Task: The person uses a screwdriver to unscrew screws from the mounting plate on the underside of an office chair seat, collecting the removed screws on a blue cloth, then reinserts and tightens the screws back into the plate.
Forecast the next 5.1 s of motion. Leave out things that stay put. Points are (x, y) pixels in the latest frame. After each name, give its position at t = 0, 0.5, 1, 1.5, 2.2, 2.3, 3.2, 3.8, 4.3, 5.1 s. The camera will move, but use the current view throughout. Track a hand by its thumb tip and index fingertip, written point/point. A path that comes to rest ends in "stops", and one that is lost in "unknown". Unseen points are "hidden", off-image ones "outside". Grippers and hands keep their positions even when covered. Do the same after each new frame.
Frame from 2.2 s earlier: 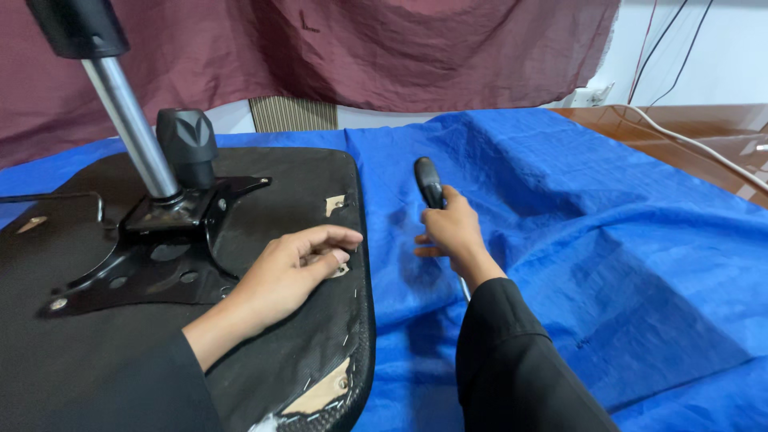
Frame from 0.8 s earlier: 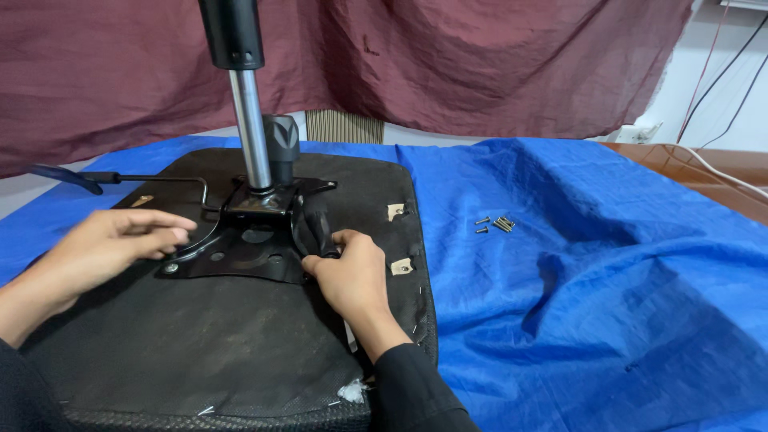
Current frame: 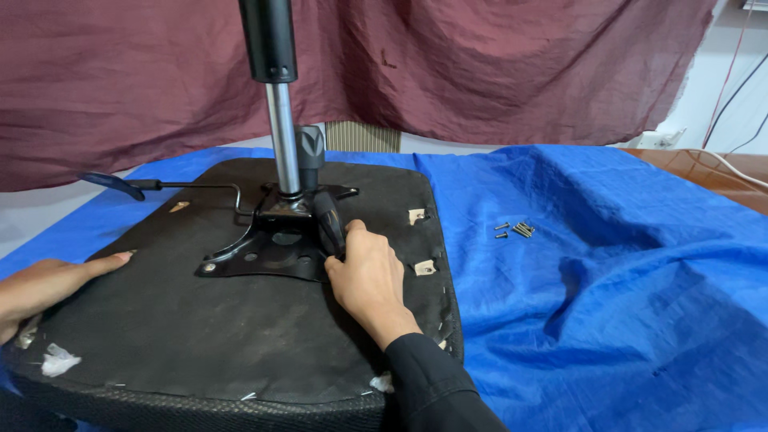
black-handled screwdriver: (338, 248) (344, 247) (338, 206) (227, 156) (209, 166) (211, 166) (212, 175) (209, 173) (207, 171) (201, 172)
left hand: (129, 261)/(110, 301) (130, 268)/(114, 303) (150, 222)/(148, 216) (214, 226)/(237, 227) (216, 234)/(228, 234) (218, 234)/(229, 235) (226, 240)/(223, 240) (219, 237)/(229, 233) (216, 234)/(236, 231) (221, 240)/(230, 236)
right hand: (333, 260)/(350, 233) (338, 256)/(355, 226) (330, 183)/(325, 193) (206, 164)/(221, 142) (180, 177)/(201, 152) (184, 180)/(205, 160) (205, 199)/(215, 185) (203, 199)/(210, 183) (201, 200)/(206, 183) (195, 198)/(195, 189)

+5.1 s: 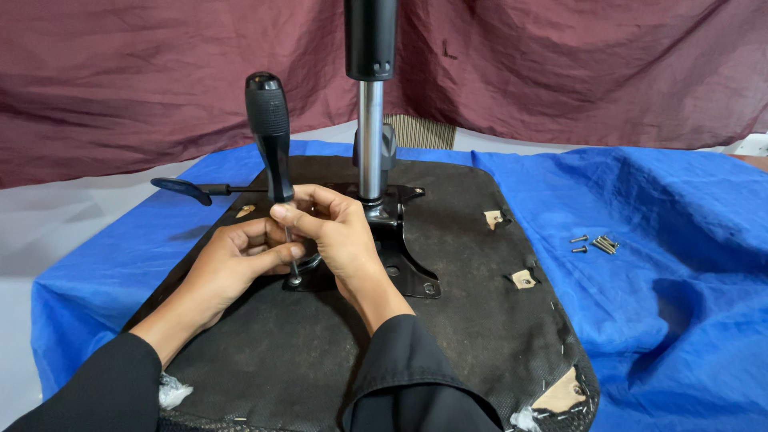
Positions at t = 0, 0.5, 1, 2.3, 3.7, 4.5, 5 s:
left hand: (294, 249)/(301, 243) (294, 248)/(302, 249) (290, 241)/(300, 235) (294, 243)/(297, 242) (283, 239)/(303, 227) (294, 241)/(306, 240) (291, 240)/(307, 231)
right hand: (276, 208)/(274, 196) (288, 204)/(282, 208) (282, 210)/(275, 199) (281, 208)/(287, 196) (289, 201)/(279, 194) (305, 183)/(292, 171) (303, 183)/(294, 165)

